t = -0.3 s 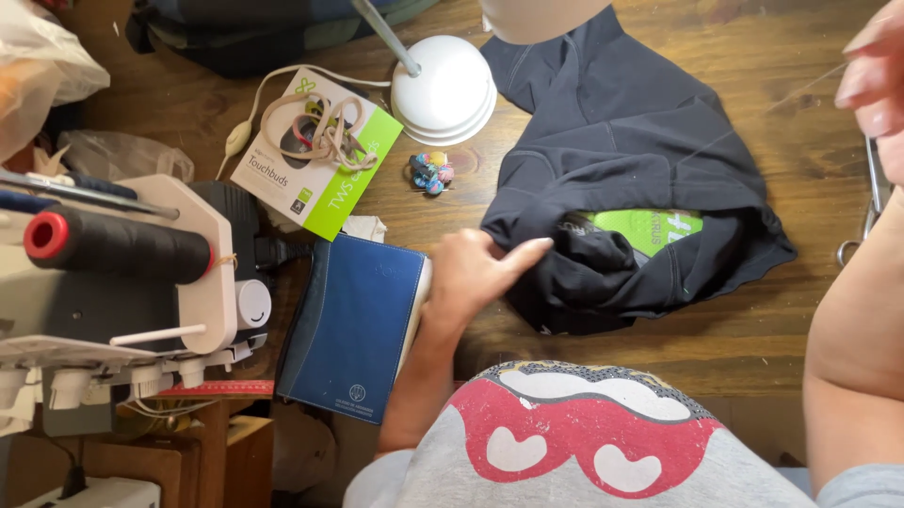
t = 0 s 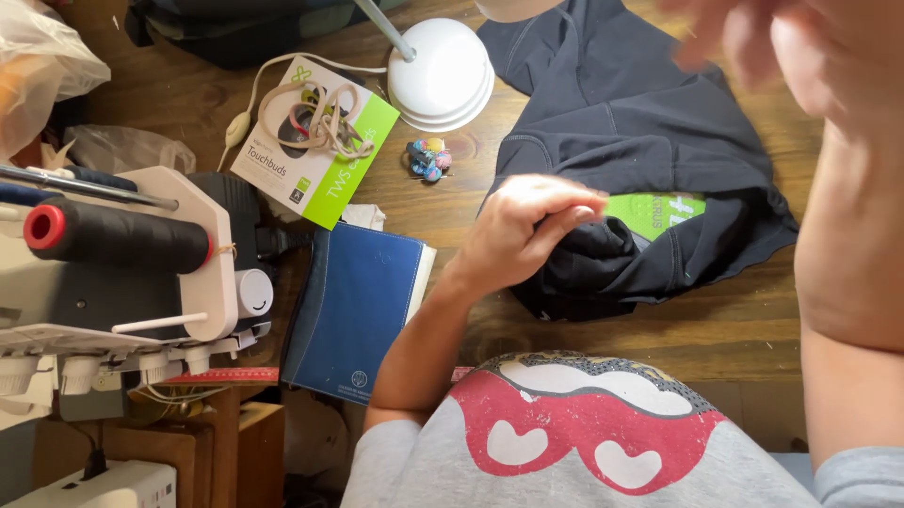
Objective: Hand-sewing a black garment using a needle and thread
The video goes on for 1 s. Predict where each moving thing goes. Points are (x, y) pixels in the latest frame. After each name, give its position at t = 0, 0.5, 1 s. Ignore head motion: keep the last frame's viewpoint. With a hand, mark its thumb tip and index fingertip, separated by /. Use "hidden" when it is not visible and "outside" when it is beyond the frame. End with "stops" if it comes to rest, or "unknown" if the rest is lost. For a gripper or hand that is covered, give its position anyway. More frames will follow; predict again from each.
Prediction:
metal scissors: (869, 164) (869, 164) (872, 220)
needle and thread: (643, 141) (554, 140) (582, 158)
left hand: (589, 212)/(601, 206) (534, 124)/(550, 131) (556, 143)/(578, 152)
right hand: (710, 25)/(656, 72) (823, 182)/(835, 164) (893, 261)/(877, 289)

